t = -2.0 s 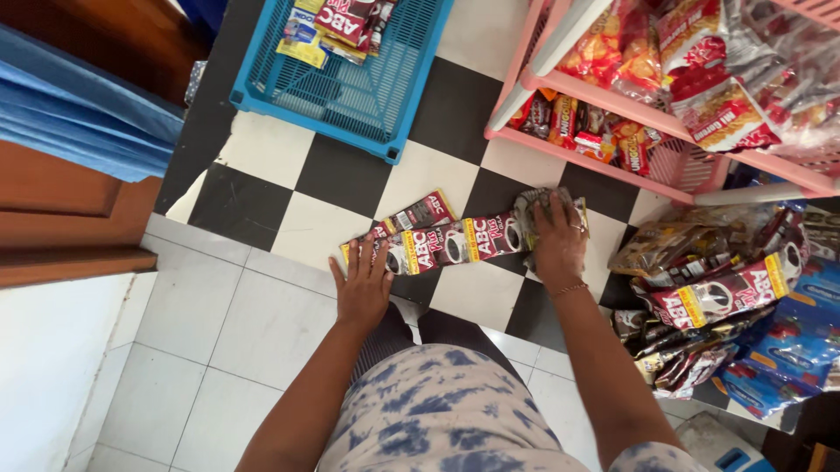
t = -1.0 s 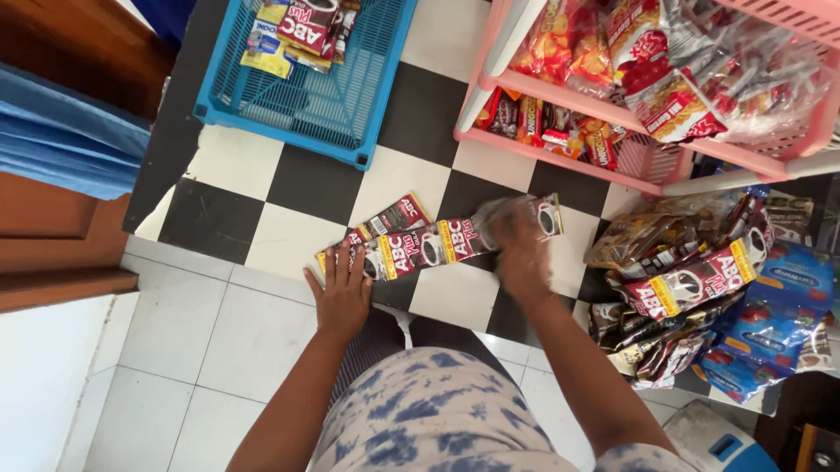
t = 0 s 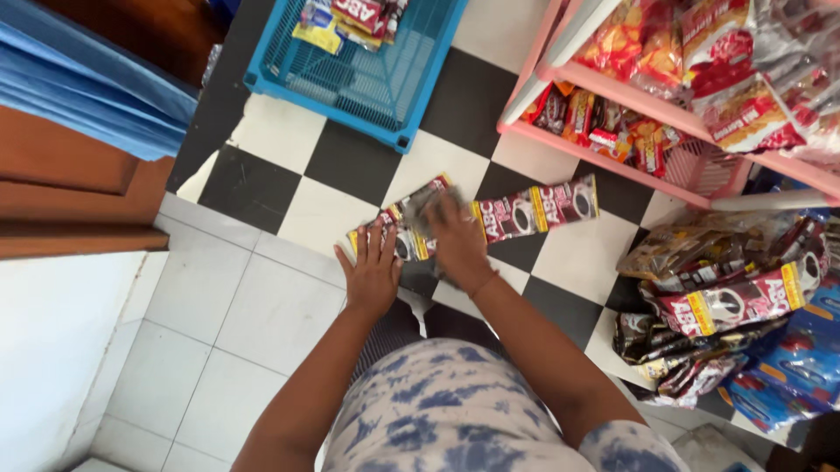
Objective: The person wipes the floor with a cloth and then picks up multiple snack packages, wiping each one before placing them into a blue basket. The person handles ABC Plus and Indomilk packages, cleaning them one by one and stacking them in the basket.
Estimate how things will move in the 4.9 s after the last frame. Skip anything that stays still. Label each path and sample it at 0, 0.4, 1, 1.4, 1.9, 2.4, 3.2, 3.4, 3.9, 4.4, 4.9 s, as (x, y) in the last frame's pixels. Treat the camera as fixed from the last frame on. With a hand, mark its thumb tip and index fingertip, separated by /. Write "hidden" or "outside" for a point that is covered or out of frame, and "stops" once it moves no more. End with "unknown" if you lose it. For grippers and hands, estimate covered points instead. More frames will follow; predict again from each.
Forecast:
grey checked cloth: (430, 212) (555, 264) (582, 259) stops
short ABC Plus coffee sachet strip: (475, 223) (471, 233) (461, 224) (412, 229) (448, 168) (315, 129) (345, 43) outside outside outside outside
left hand: (398, 265)/(390, 233) (398, 267)/(388, 234) (401, 282)/(377, 237) (395, 237)/(405, 217) (365, 223)/(364, 199) (309, 134)/(337, 130) (324, 87)/(336, 64) (317, 64)/(321, 42) (350, 13)/outside (406, 31)/outside (365, 26)/outside
right hand: (438, 251)/(427, 217) (548, 287)/(551, 243) (422, 235)/(420, 226) (436, 239)/(432, 191) (466, 167)/(456, 147) (345, 164)/(342, 115) (358, 52)/(386, 39) outside (368, 38)/outside outside (391, 11)/outside

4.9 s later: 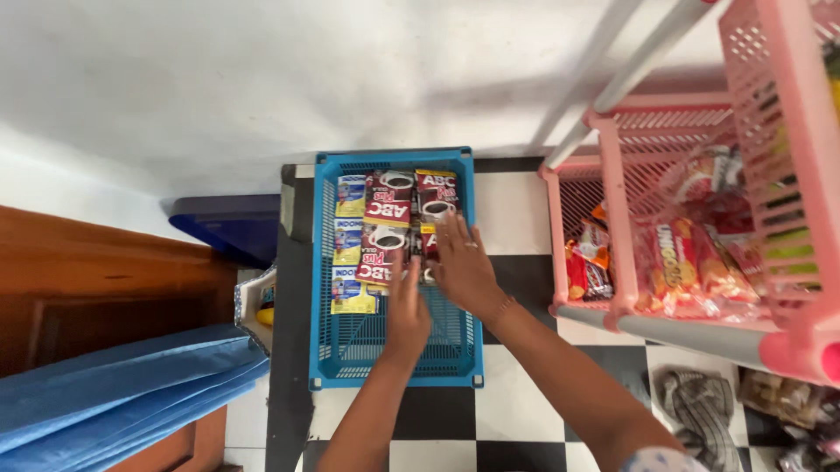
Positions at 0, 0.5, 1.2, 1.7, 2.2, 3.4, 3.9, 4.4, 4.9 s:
grey checked cloth: (698, 413) (698, 413) (698, 413) (698, 413) hidden (734, 459) (657, 409) (782, 414) outside
short ABC Plus coffee sachet strip: (437, 220) (437, 221) (487, 247) stops
long ABC Plus coffee sachet strip: outside outside outside outside outside (550, 387) (553, 397) (618, 399) (626, 442)
left hand: (416, 291)/(417, 256) (397, 288)/(393, 250) (551, 450)/(547, 414) outside outside (512, 463)/(496, 436) (514, 462)/(518, 429) (565, 467)/(547, 419) (521, 465)/(517, 449)
right hand: (432, 266)/(439, 228) (426, 279)/(430, 235) (695, 428)/(705, 405) outside outside (754, 455)/(733, 425) (677, 417)/(662, 379) (810, 421)/(786, 410) outside

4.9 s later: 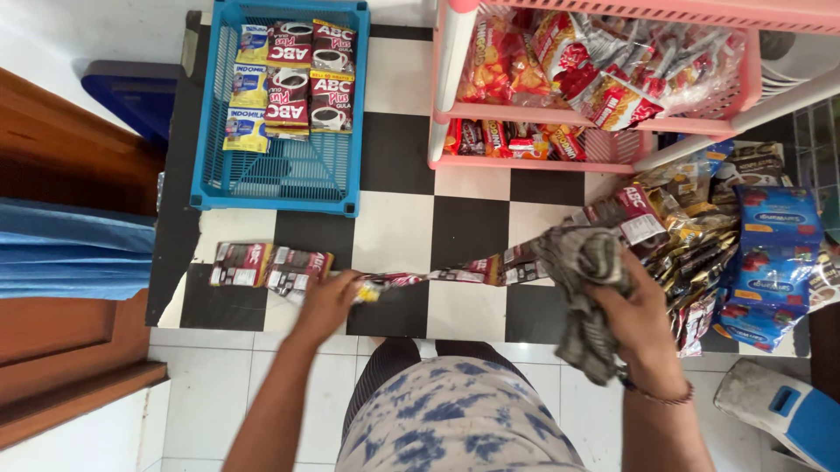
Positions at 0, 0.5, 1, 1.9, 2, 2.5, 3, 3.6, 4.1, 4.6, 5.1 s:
grey checked cloth: (584, 288) (545, 235) (379, 254) (481, 221) (433, 246) (525, 227) (555, 215) (521, 230) (506, 226) (463, 226) (438, 246)
long ABC Plus coffee sachet strip: (453, 273) (375, 258) (380, 271) (390, 265) (393, 269) (385, 277) (395, 269) (391, 271) (402, 261) stops
left hand: (358, 286)/(359, 277) (298, 270)/(291, 272) (340, 280)/(326, 278) (400, 311)/(393, 270) (423, 302)/(417, 264) (399, 314)/(392, 288) (444, 301)/(432, 265) (443, 301)/(431, 265) (420, 307)/(409, 272) (416, 309)/(403, 273) (414, 310)/(402, 274)
right hand: (586, 285)/(598, 238) (550, 231)/(559, 200) (395, 288)/(369, 272) (479, 256)/(468, 222) (447, 277)/(429, 251) (520, 252)/(514, 224) (546, 241)/(538, 216) (523, 263)/(508, 234) (510, 262)/(496, 231) (477, 257)/(458, 230) (453, 278)/(429, 254)

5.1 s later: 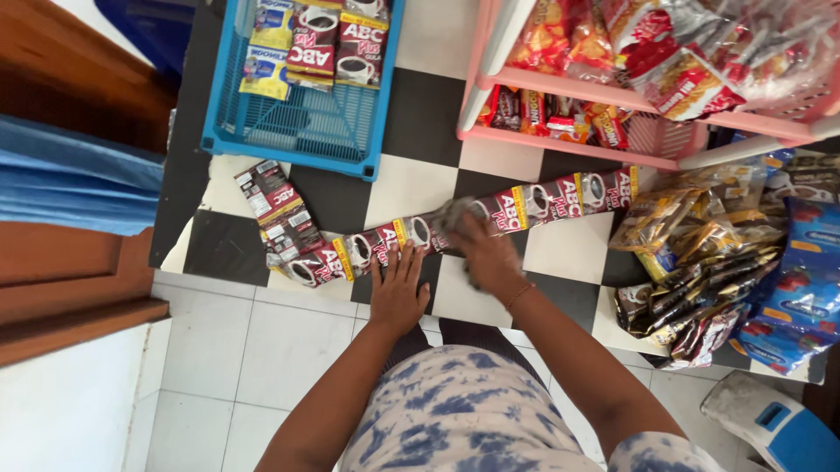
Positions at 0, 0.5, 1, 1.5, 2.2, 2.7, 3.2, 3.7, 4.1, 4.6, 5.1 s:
grey checked cloth: (459, 223) (443, 217) (535, 198) (516, 216) (516, 216) (516, 216) (516, 216) (490, 193) (515, 192) (468, 201) (416, 209)
long ABC Plus coffee sachet strip: (413, 233) (408, 232) (411, 237) (406, 245) (393, 297) (368, 277) (345, 227) (370, 234) (377, 225) stops
left hand: (426, 286)/(417, 247) (426, 284)/(417, 246) (362, 287)/(351, 257) (257, 264)/(268, 222) (300, 214)/(286, 192) (200, 208)/(204, 203) (250, 224)/(251, 197) (337, 263)/(343, 234) (286, 271)/(284, 242) (289, 270)/(289, 242) (295, 272)/(295, 242)
right hand: (470, 259)/(448, 230) (452, 253)/(429, 226) (526, 225)/(528, 194) (346, 283)/(337, 271) (434, 299)/(428, 296) (437, 276)/(431, 270) (444, 213)/(451, 186) (488, 216)/(493, 183) (507, 207)/(511, 186) (467, 240)/(469, 203) (428, 236)/(421, 216)

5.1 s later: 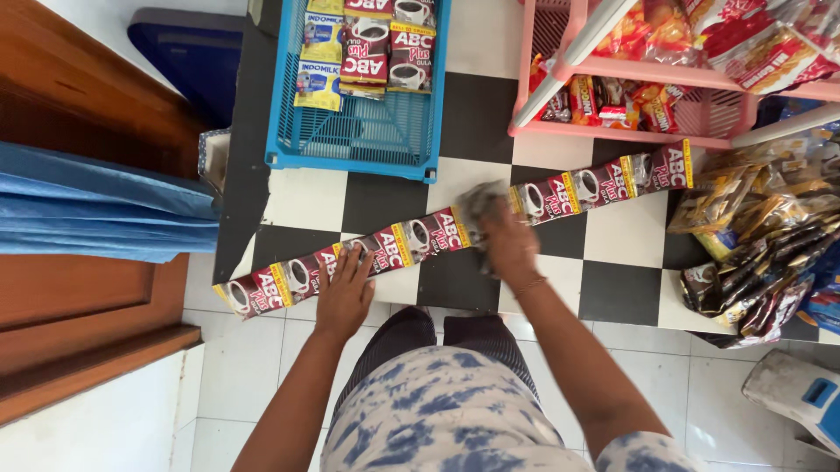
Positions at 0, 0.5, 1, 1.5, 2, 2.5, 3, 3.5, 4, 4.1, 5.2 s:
grey checked cloth: (483, 212) (426, 224) (546, 188) (519, 193) (518, 196) (578, 176) (419, 206) (325, 238) (349, 240) (385, 215) (426, 223)
long ABC Plus coffee sachet strip: (453, 229) (468, 218) (514, 217) (496, 229) (495, 234) (501, 224) (509, 216) (506, 212) (507, 213) (506, 217) (510, 222)
left hand: (371, 284)/(369, 254) (380, 287)/(373, 255) (375, 302)/(374, 274) (377, 312)/(374, 285) (419, 309)/(413, 302) (440, 221)/(440, 200) (372, 281)/(350, 254) (378, 291)/(356, 263) (380, 287)/(360, 261) (380, 286)/(359, 259) (407, 281)/(389, 251)
right hand: (497, 239)/(486, 220) (443, 266)/(428, 238) (553, 216)/(544, 195) (522, 226)/(512, 204) (523, 224)/(515, 202) (575, 198)/(571, 180) (441, 239)/(422, 218) (347, 255)/(328, 248) (374, 255)/(355, 246) (391, 249)/(376, 236) (436, 244)/(424, 228)

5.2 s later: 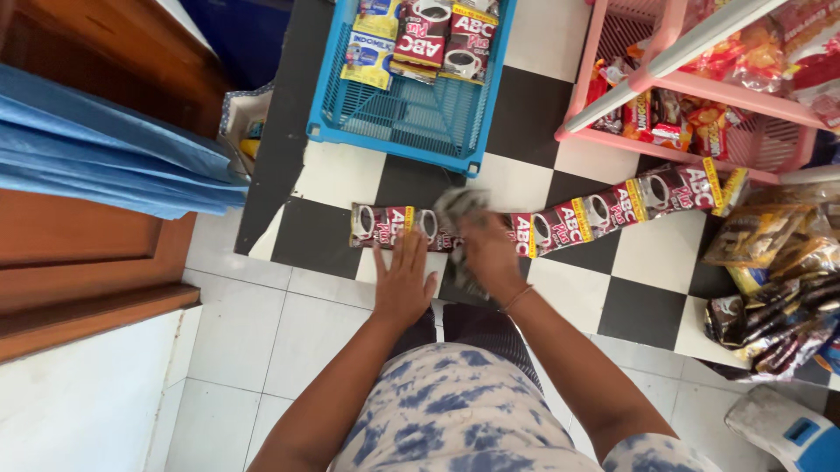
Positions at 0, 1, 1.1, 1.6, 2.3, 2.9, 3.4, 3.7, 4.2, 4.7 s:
grey checked cloth: (462, 218) (491, 226) (537, 214) (558, 214) (565, 215) (668, 240) (681, 260) (708, 266) (782, 287) (782, 287)
long ABC Plus coffee sachet strip: (549, 229) (533, 216) (529, 217) (530, 220) (518, 219) (515, 214) (519, 199) (518, 199) (633, 201) (838, 276)
left hand: (433, 273)/(419, 240) (402, 272)/(392, 239) (400, 274)/(390, 240) (463, 262)/(464, 227) (481, 256)/(469, 220) (492, 241)/(476, 211) (530, 235)/(525, 198) (562, 211)/(569, 170) (630, 199)/(634, 155) outside
right hand: (468, 239)/(458, 222) (494, 253)/(480, 237) (540, 241)/(530, 227) (554, 241)/(542, 219) (553, 250)/(542, 228) (641, 252)/(639, 239) (656, 278)/(656, 258) (664, 285)/(681, 261) (660, 256)/(722, 214) (707, 315)/(741, 210)

